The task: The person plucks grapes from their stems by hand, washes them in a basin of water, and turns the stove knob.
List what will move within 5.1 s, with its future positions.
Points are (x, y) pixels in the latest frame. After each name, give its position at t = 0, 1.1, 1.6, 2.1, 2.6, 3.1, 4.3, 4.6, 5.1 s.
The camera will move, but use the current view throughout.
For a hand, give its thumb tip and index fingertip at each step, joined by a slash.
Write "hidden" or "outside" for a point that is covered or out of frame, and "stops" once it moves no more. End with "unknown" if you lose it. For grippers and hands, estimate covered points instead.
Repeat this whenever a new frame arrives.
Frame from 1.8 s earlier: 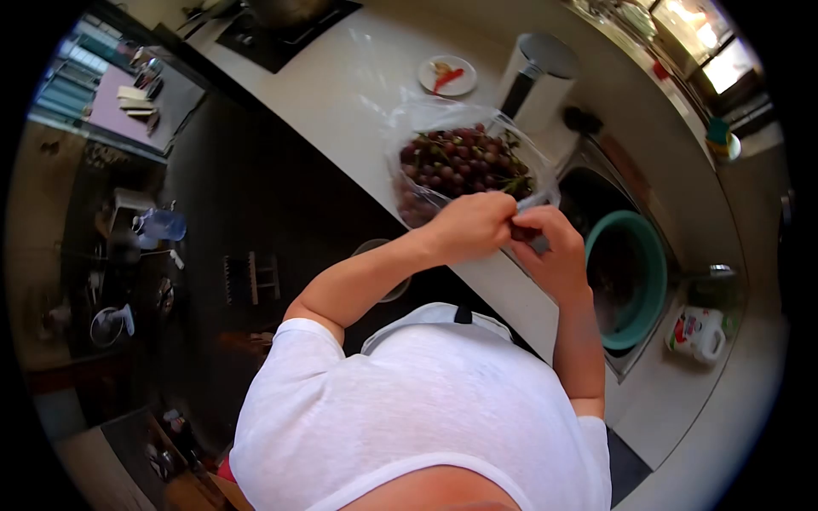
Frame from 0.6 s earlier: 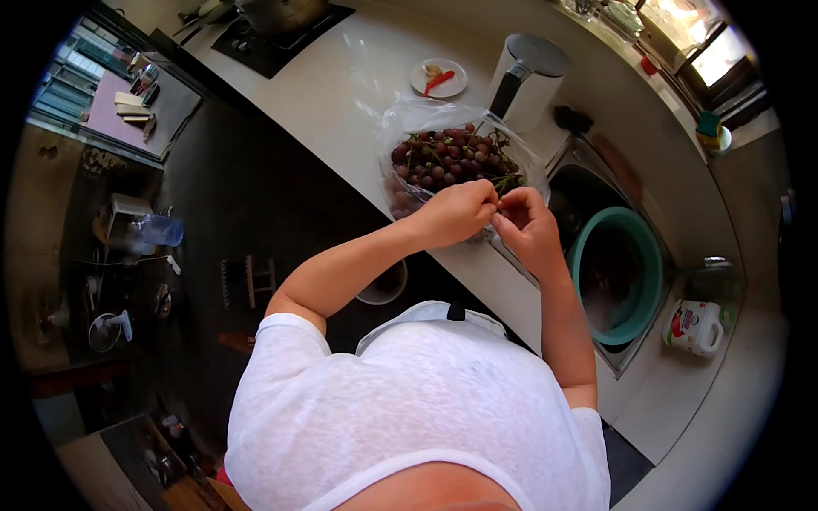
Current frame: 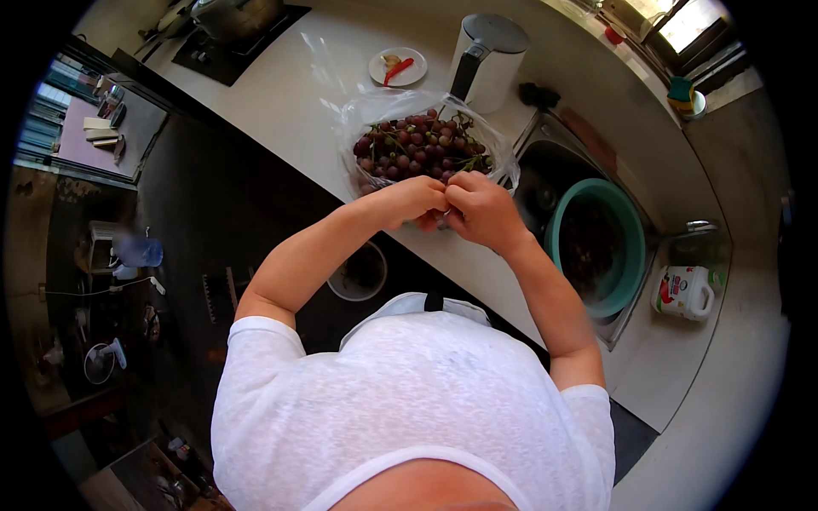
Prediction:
left hand: (449, 204)/(449, 212) (344, 266)/(344, 269) (328, 307)/(324, 301) (244, 337)/(245, 334) (192, 316)/(194, 313) (194, 283)/(199, 283) (148, 178)/(146, 182) stops
right hand: (451, 209)/(452, 201) (591, 256)/(597, 249) (587, 241)/(586, 229) (264, 222)/(261, 212) (166, 185)/(169, 180) (190, 84)/(198, 75) (205, 64)/(213, 56) stops

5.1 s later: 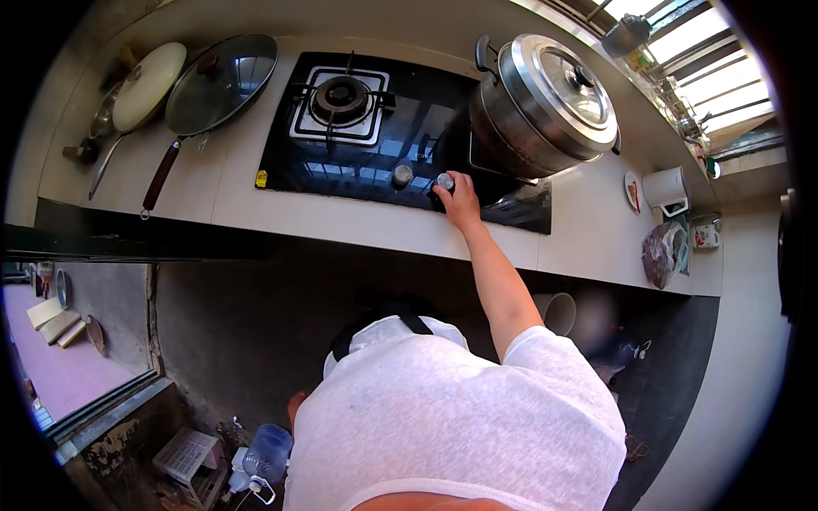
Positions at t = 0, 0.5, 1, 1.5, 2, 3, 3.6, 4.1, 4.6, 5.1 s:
left hand: (304, 394)/(309, 403) (302, 395)/(307, 401) (302, 394)/(306, 400) (301, 394)/(304, 400) (286, 380)/(290, 382) (495, 327)/(491, 324) (667, 282)/(674, 276) (667, 279)/(669, 275) (668, 296)/(668, 291) (681, 253)/(678, 248)
right hand: (437, 188)/(449, 174) (436, 188)/(449, 174) (436, 188)/(450, 175) (436, 187)/(449, 175) (445, 212)/(466, 186) (561, 414)/(562, 411) (596, 424)/(593, 423) (671, 352)/(670, 348) (687, 286)/(688, 282) (680, 272)/(679, 270)

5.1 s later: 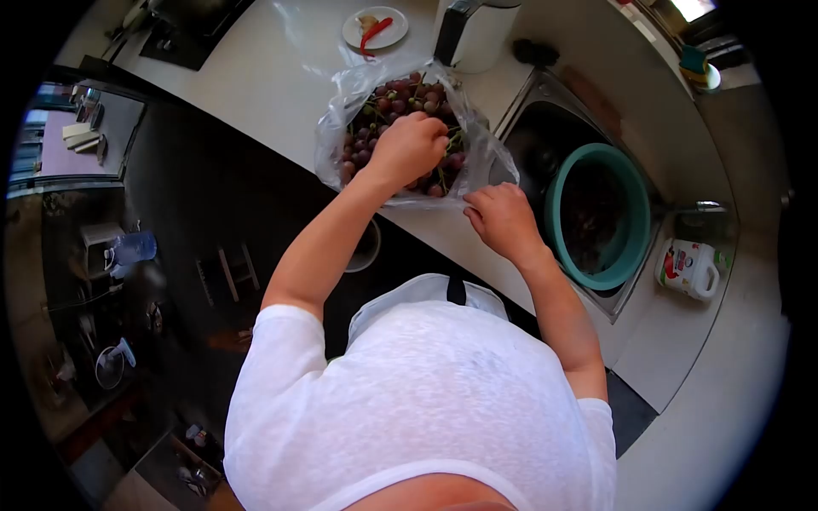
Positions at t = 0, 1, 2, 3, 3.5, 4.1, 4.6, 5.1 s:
large bunch of red grapes: (415, 128) (393, 130) (398, 159) (400, 144) (396, 151) stops
small sprig of three grapes: hidden hidden hidden hidden (433, 123) (493, 53) (457, 95) (450, 103)
left hand: (446, 138)/(446, 126) (361, 101)/(375, 96) (377, 124)/(421, 108) (392, 109)/(420, 112) (388, 105)/(414, 109) (386, 109)/(409, 116) (390, 90)/(424, 90) (391, 102)/(416, 112)
right hand: (471, 213)/(472, 206) (471, 196)/(471, 184) (445, 124)/(441, 96) (483, 101)/(467, 100) (446, 130)/(446, 117) (505, 53)/(495, 48) (479, 92)/(477, 91) (475, 102)/(477, 94)

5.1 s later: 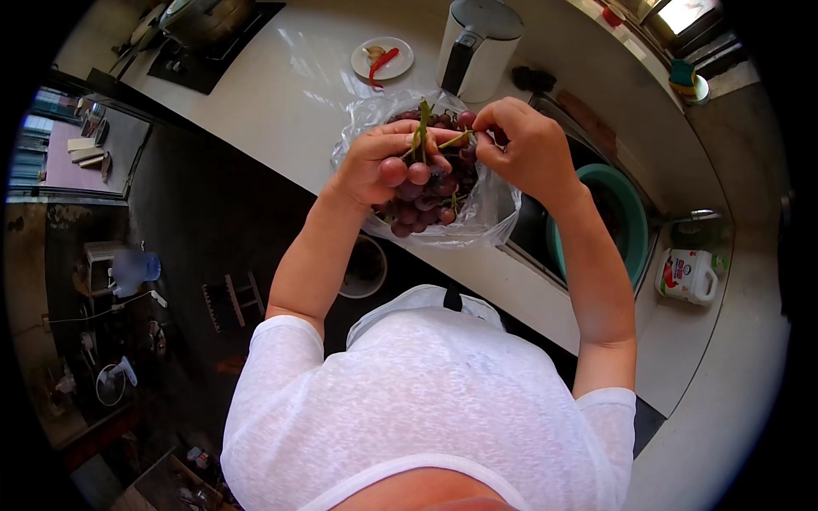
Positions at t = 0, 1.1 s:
small sprig of three grapes: (463, 137) (511, 149)
left hand: (410, 136)/(432, 145) (517, 174)/(512, 149)
right hand: (485, 135)/(487, 128) (530, 160)/(531, 150)

